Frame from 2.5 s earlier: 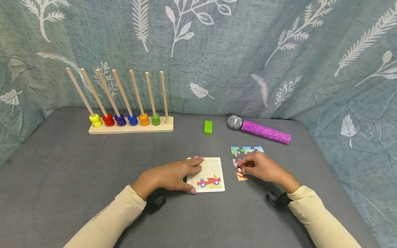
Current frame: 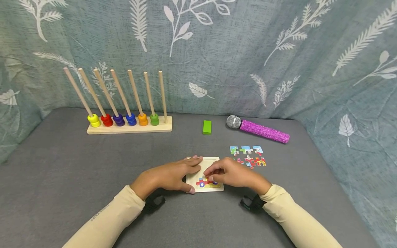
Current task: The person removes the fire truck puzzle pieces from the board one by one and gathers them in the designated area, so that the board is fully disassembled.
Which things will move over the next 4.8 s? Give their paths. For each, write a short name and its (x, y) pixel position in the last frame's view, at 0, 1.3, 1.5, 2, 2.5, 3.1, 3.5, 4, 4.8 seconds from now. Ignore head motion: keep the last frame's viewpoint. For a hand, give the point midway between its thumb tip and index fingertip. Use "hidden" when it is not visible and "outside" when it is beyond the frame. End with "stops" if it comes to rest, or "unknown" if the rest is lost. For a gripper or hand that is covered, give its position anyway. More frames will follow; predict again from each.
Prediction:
red and yellow puzzle piece with wheel and window: (202, 183) (204, 186) (207, 183) (218, 178) (232, 178) (249, 175) (252, 175) stops
right hand: (199, 176) (197, 180) (200, 177) (210, 172) (223, 172) (240, 169) (243, 169) (243, 168) (244, 165)

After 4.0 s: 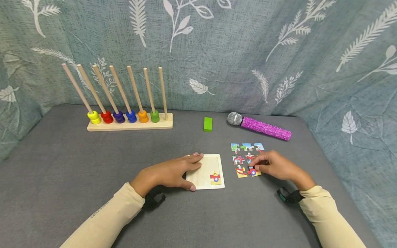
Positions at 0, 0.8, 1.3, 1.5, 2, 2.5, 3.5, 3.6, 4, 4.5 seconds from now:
right hand: (244, 166) (245, 163) (238, 164) (235, 165) (223, 173) (215, 172) (209, 169) stops

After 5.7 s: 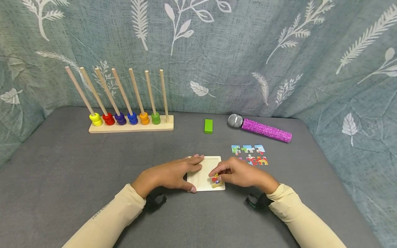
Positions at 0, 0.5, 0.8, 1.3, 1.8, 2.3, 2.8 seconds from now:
red and yellow corner puzzle piece with wheel: (216, 180) (222, 177) (227, 176) (241, 172) (259, 169) (269, 173) (269, 173)
right hand: (206, 176) (211, 169) (215, 170) (230, 166) (246, 162) (256, 165) (256, 165)

